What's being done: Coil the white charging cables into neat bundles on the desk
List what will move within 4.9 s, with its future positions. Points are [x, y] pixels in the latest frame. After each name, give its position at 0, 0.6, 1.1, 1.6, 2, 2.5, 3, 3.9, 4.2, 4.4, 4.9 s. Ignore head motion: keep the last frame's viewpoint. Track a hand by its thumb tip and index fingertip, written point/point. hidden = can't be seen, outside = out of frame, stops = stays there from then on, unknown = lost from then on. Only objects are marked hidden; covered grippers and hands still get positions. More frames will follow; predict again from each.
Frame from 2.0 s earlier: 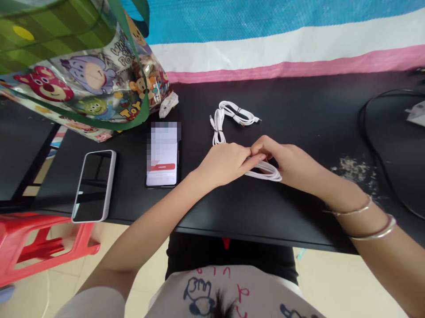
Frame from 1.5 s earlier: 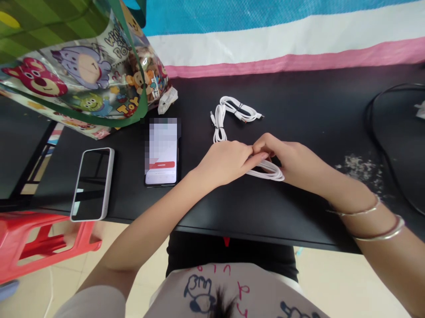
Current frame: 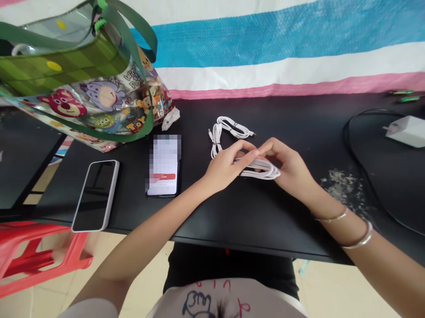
coiled white charging cable: [256, 168] [249, 157] [251, 159] [248, 156] [251, 156] [256, 163] [244, 153] [255, 163] stops
left hand: [257, 152]/[255, 157] [245, 140]/[242, 151] [248, 139]/[243, 153] [244, 137]/[240, 151] [254, 133]/[244, 152] [259, 143]/[251, 152] [241, 131]/[234, 145] [251, 141]/[249, 152] [254, 144]/[249, 154] [260, 145]/[251, 153] [263, 144]/[254, 147]
right hand: [246, 162]/[257, 161] [237, 179]/[238, 167] [238, 171]/[240, 173] [240, 166]/[247, 168] [246, 160]/[250, 163] [256, 152]/[255, 154] [243, 173]/[238, 164] [253, 160]/[255, 158] [255, 156]/[258, 154] [256, 156]/[260, 154] [252, 159]/[254, 154]

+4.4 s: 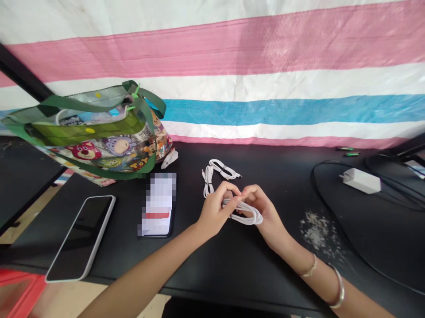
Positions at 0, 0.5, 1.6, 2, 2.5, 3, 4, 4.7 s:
black twist tie: hidden hidden [236, 213] [235, 212] [244, 200] [245, 202] [243, 199] [242, 196]
left hand: [243, 195]/[237, 199] [245, 194]/[240, 193] [247, 195]/[247, 189] [244, 196]/[244, 185] [245, 196]/[239, 189] [250, 203]/[240, 197] [242, 204]/[239, 202] [242, 199]/[238, 201]
right hand: [239, 206]/[244, 201] [237, 207]/[240, 200] [236, 209]/[239, 206] [237, 209]/[241, 207] [246, 196]/[249, 199] [242, 199]/[248, 201] [242, 197]/[246, 197] [241, 195]/[244, 196]

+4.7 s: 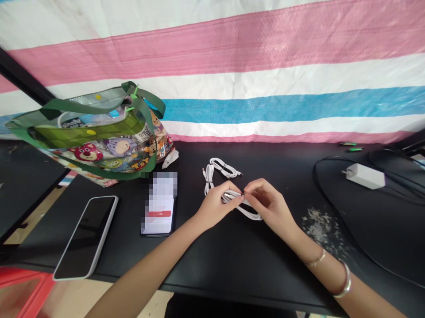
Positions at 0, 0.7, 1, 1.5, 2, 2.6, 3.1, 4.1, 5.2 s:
coiled white charging cable: [242, 204] [243, 205] [244, 205] [243, 210] [246, 216] [246, 216] [244, 207] [240, 200] [240, 196]
black twist tie: [243, 193] [242, 194] [242, 195] [243, 198] [246, 199] [242, 200] [239, 201] [247, 193] [248, 191]
left hand: [243, 197]/[239, 199] [245, 196]/[240, 199] [248, 195]/[237, 199] [250, 196]/[236, 203] [258, 201]/[240, 208] [257, 199]/[241, 210] [246, 191]/[240, 197] [240, 195]/[240, 201] [235, 192]/[239, 192]
right hand: [242, 193]/[245, 194] [244, 193]/[240, 194] [242, 194]/[244, 191] [245, 198]/[243, 197] [245, 201]/[239, 201] [246, 201]/[246, 207] [245, 196]/[246, 201] [246, 190]/[248, 195] [247, 187]/[251, 192]

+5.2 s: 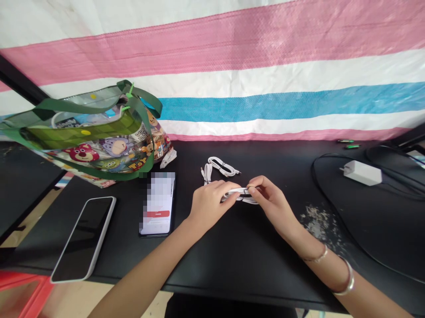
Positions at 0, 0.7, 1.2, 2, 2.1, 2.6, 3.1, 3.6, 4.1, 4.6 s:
black twist tie: [246, 190] [246, 187] [245, 189] [256, 180] [258, 179] [256, 174] [244, 173] stops
left hand: [234, 191]/[238, 191] [239, 190]/[250, 191] [242, 194]/[244, 194] [239, 206]/[240, 190] [238, 207]/[240, 191] [229, 200]/[241, 188] [236, 199]/[248, 187] [236, 202]/[242, 187] [238, 198]/[243, 186] [246, 200]/[248, 191]
right hand: [245, 186]/[249, 191] [243, 185]/[247, 191] [241, 186]/[245, 190] [258, 176]/[257, 177] [262, 174]/[260, 176] [265, 173]/[257, 173] [255, 181]/[248, 180] [238, 187]/[237, 188] [238, 183]/[235, 188] [247, 183]/[242, 189]

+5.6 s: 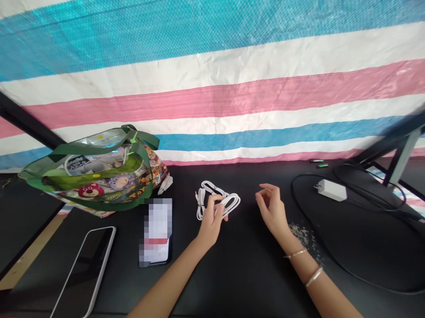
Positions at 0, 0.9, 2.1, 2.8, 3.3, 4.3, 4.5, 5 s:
coiled white charging cable: [227, 205] [229, 207] [229, 206] [234, 210] [232, 208] [237, 212] [243, 220] [244, 221]
left hand: [224, 203]/[225, 202] [225, 206]/[227, 206] [226, 202]/[225, 205] [235, 209]/[236, 211] [233, 205]/[230, 209] [231, 208]/[237, 202] [239, 216]/[247, 209] [240, 217]/[246, 216]
right hand: [256, 193]/[258, 188] [240, 194]/[237, 196] [233, 197]/[233, 203] [231, 206]/[233, 201] [239, 197]/[238, 202] [245, 190]/[246, 194] [247, 191]/[247, 196] [247, 192]/[246, 198]

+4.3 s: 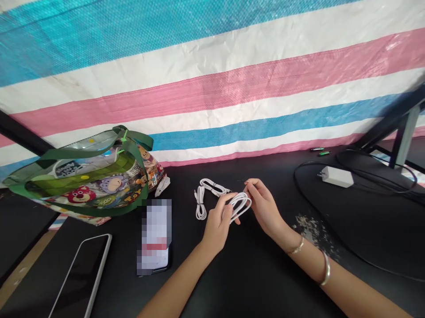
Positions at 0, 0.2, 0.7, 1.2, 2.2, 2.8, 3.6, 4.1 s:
coiled white charging cable: [238, 206] [245, 213] [246, 215] [246, 223] [235, 203] [237, 204] [226, 197] [224, 196]
black twist tie: [245, 186] [245, 187] [247, 187] [249, 190] hidden hidden [226, 210] [221, 214]
left hand: [231, 202]/[238, 196] [240, 210]/[249, 203] [242, 211]/[249, 209] [245, 213]/[248, 214] [226, 200]/[233, 202] [228, 200]/[230, 198] [218, 194]/[220, 197] [215, 196]/[219, 196]
right hand: [244, 181]/[246, 186] [246, 181]/[247, 188] [245, 182]/[246, 189] [248, 180]/[250, 186] [233, 193]/[236, 198] [232, 198]/[231, 201] [224, 207]/[225, 206] [224, 207]/[226, 213]

